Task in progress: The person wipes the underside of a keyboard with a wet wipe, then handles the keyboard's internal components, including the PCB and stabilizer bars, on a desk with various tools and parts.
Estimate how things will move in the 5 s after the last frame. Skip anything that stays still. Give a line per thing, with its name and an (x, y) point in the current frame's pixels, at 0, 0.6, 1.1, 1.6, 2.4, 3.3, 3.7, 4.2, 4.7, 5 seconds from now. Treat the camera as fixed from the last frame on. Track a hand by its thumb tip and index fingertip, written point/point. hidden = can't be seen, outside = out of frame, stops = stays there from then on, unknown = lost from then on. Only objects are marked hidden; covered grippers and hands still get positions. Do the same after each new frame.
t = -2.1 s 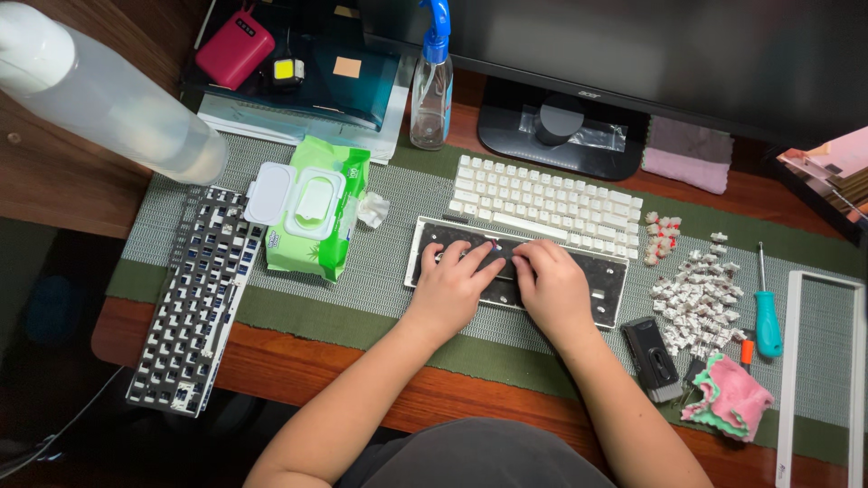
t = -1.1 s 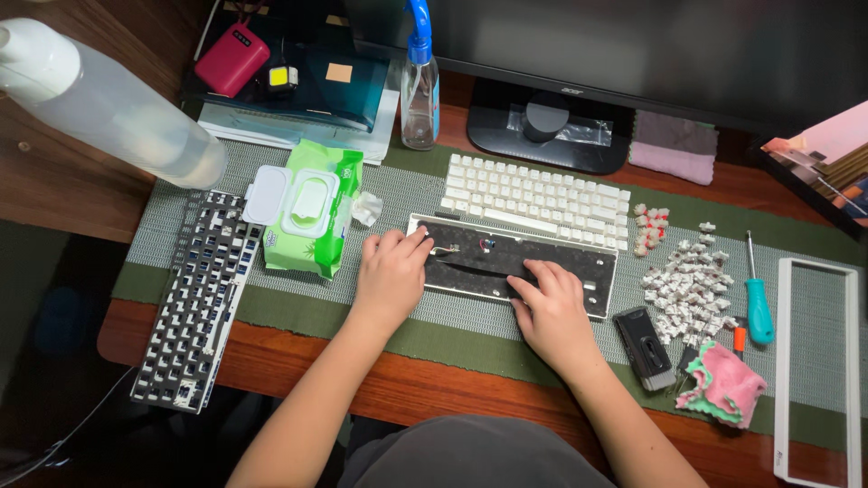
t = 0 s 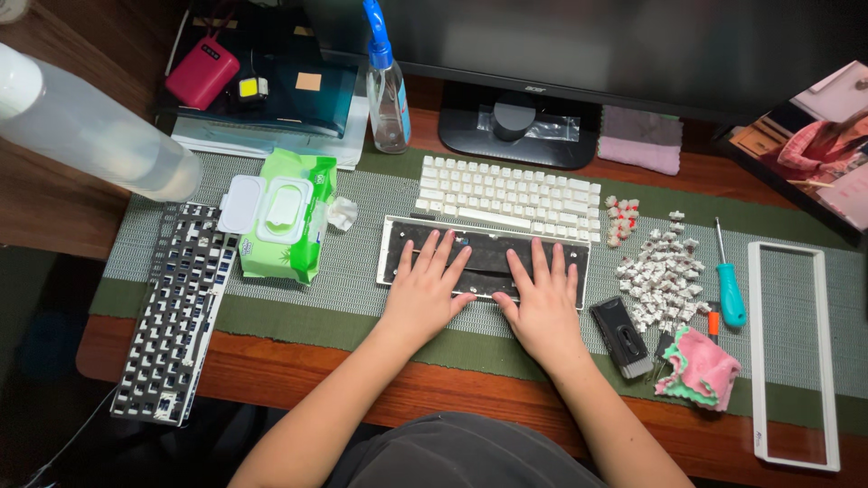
keyboard switch plate: (178, 313) (178, 313) (178, 313) (178, 313) (178, 313) (178, 313) (178, 313) (178, 313) (178, 313) (219, 296)
blue keyboard circuit board: (178, 316) (178, 316) (178, 316) (178, 316) (178, 316) (178, 316) (178, 316) (178, 316) (178, 316) (218, 299)
left hand: (473, 299)/(466, 248) (411, 298)/(413, 279) (421, 304)/(420, 284) (524, 325)/(536, 283) (555, 311)/(565, 265) (427, 257)/(427, 247) (425, 262)/(425, 250) (301, 324)/(306, 270) (229, 391)/(183, 367) (152, 424)/(147, 416)
right hand: (494, 298)/(511, 254) (512, 322)/(522, 292) (522, 326)/(530, 297) (547, 316)/(548, 294) (577, 287)/(584, 256) (446, 264)/(446, 240) (441, 260)/(434, 239) (348, 392)/(305, 323) (238, 371)/(218, 358) (238, 329)/(234, 311)

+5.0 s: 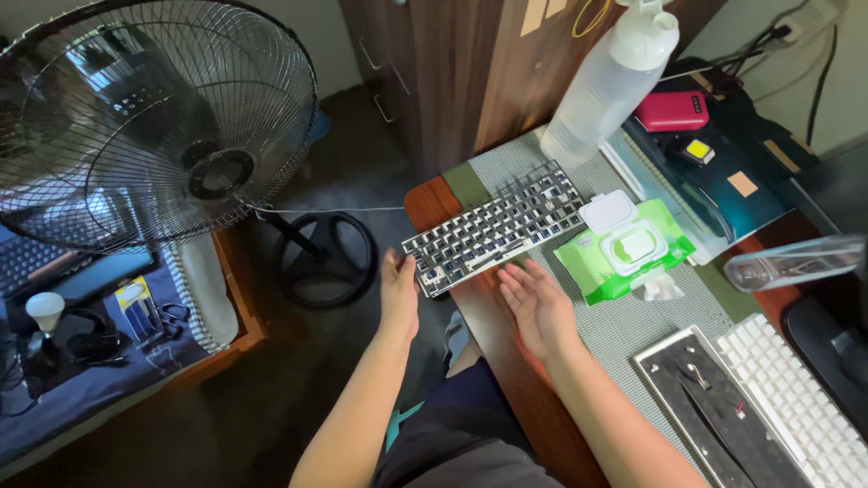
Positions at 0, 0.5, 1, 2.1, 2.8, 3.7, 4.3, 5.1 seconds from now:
keyboard switch plate: (494, 228) (484, 228) (479, 235) (635, 471) (646, 470) (638, 466) stops
blue keyboard circuit board: (495, 230) (486, 230) (481, 237) (648, 478) (662, 481) stops
left hand: (409, 258)/(399, 246) (414, 260)/(416, 254) (393, 273)/(397, 260) (610, 385)/(603, 370) (625, 390)/(626, 364) (617, 376)/(622, 360) (620, 382)/(625, 366) (611, 380)/(621, 364)
right hand: (530, 276)/(522, 257) (523, 259)/(515, 244) (559, 257)/(531, 243) outside outside outside outside outside

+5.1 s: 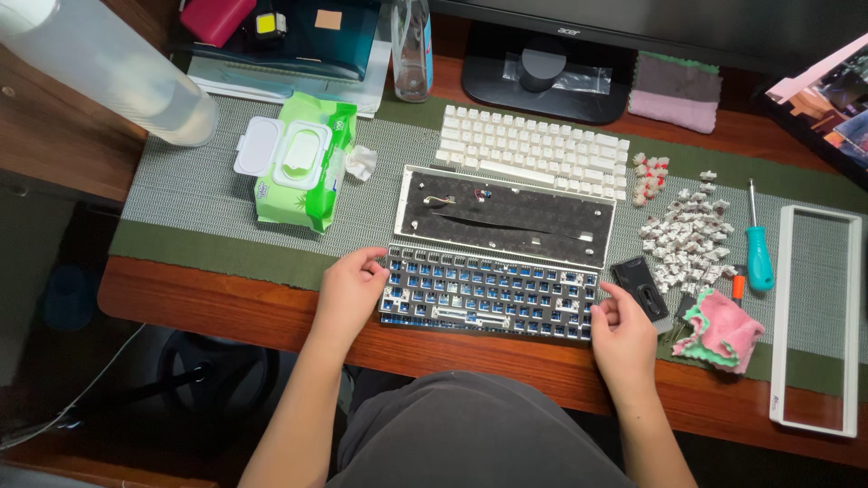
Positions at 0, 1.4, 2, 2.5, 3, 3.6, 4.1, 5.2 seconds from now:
keyboard switch plate: (490, 290) (489, 291) (496, 288) (493, 287) (401, 224) (399, 225) (397, 231) (484, 285)
blue keyboard circuit board: (488, 297) (488, 297) (488, 297) (488, 297) (486, 295) (486, 298) (572, 293) (612, 254)
left hand: (385, 273)/(384, 251) (392, 266)/(384, 251) (389, 264)/(387, 242) (388, 263)/(395, 238) (269, 238)/(272, 210) (265, 242)/(270, 212) (276, 240)/(278, 213) (388, 262)/(395, 240)
right hand: (594, 309)/(603, 284) (594, 296)/(601, 277) (610, 290)/(617, 271) (605, 288)/(612, 263) (506, 317)/(508, 279) (483, 340)/(467, 281) (594, 364)/(580, 295) (609, 323)/(619, 256)

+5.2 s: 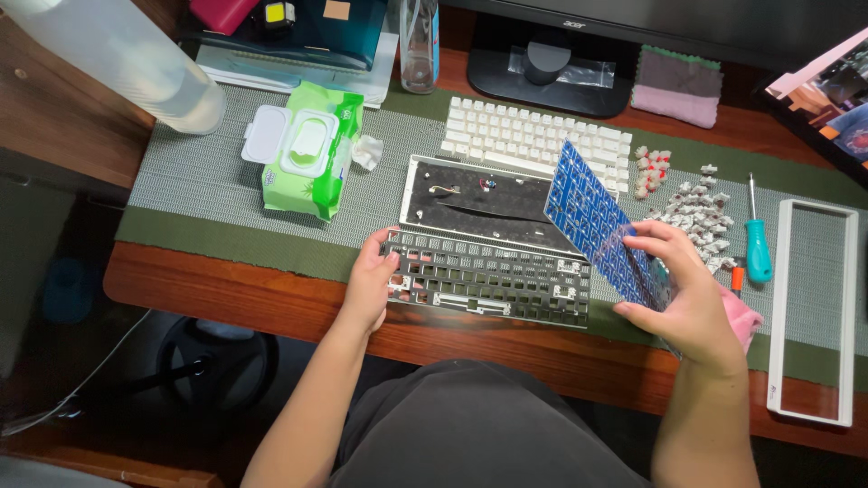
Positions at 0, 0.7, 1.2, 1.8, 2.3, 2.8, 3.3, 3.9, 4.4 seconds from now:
blue keyboard circuit board: (617, 244) (630, 240) (633, 241) (684, 239) (755, 231) (760, 234) (706, 233) (576, 213) (319, 199)
left hand: (393, 252)/(399, 231) (409, 262)/(384, 230) (432, 282)/(392, 232) (541, 336)/(547, 276) (561, 343)/(583, 287) (573, 349)/(591, 289) (549, 337)/(557, 273) (497, 307)/(467, 229) (291, 286)/(286, 255)
right hand: (615, 311)/(625, 244) (628, 306)/(642, 241) (630, 307)/(644, 243) (668, 304)/(691, 242) (726, 289)/(764, 238) (727, 291)/(766, 239) (679, 295)/(709, 241) (584, 277)/(596, 216) (423, 241)/(396, 191)

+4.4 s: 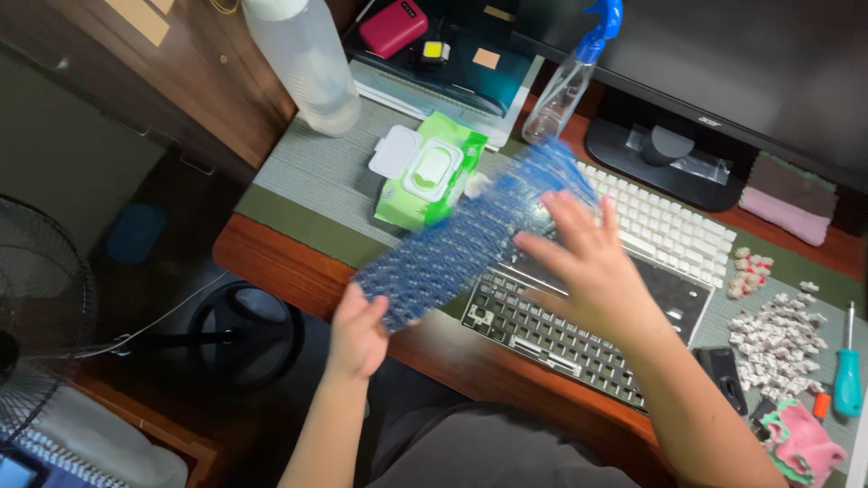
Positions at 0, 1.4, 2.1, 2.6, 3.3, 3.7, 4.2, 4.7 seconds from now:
white keyboard case with black foam: (627, 275) (627, 275) (660, 213) (619, 212) (517, 194) (564, 247) (602, 277) (603, 278)
blue keyboard circuit board: (472, 236) (403, 198) stops
small black foam strip: hidden hidden hidden hidden hidden (725, 281) (782, 331) (677, 350)
left hand: (383, 298)/(384, 268) (491, 274)/(474, 228) (521, 181)/(520, 144) (489, 192)/(499, 157) (380, 223)/(380, 187) (428, 243)/(436, 209) (500, 249)/(511, 221) (503, 253)/(517, 220)
right hand: (529, 292)/(521, 241) (703, 313)/(730, 290) (796, 271)/(815, 245) (795, 274)/(783, 248) (552, 205)/(556, 193) (734, 282)/(734, 282) (789, 336)/(792, 333) (714, 354)/(712, 351)

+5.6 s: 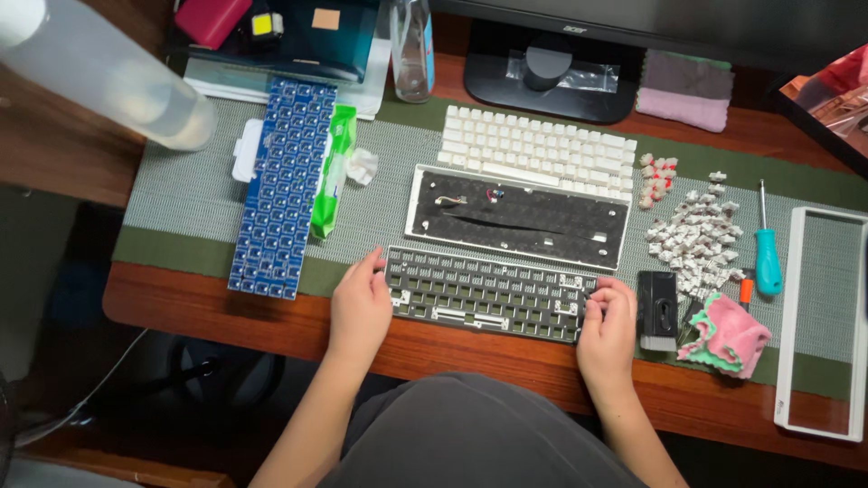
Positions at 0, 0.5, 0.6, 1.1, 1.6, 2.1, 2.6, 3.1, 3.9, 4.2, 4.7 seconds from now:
small black foam strip: hidden hidden hidden hidden hidden hidden (514, 322) (511, 311) (501, 313) (496, 312) (489, 310)
left hand: (379, 275)/(377, 250) (403, 286)/(397, 256) (424, 303)/(423, 278) (471, 333)/(478, 316) (470, 330)/(475, 313) (471, 332)/(477, 313) (467, 331)/(479, 311) (486, 333)/(484, 313) (493, 322)/(489, 314) (479, 318)/(480, 304) (475, 326)/(479, 313)
right hand: (591, 304)/(593, 301) (580, 311)/(585, 308) (545, 323)/(549, 318) (498, 324)/(500, 320) (505, 316)/(506, 313) (515, 324)/(514, 316) (508, 321)/(508, 315) (521, 314)/(517, 309) (513, 321)/(516, 313) stops

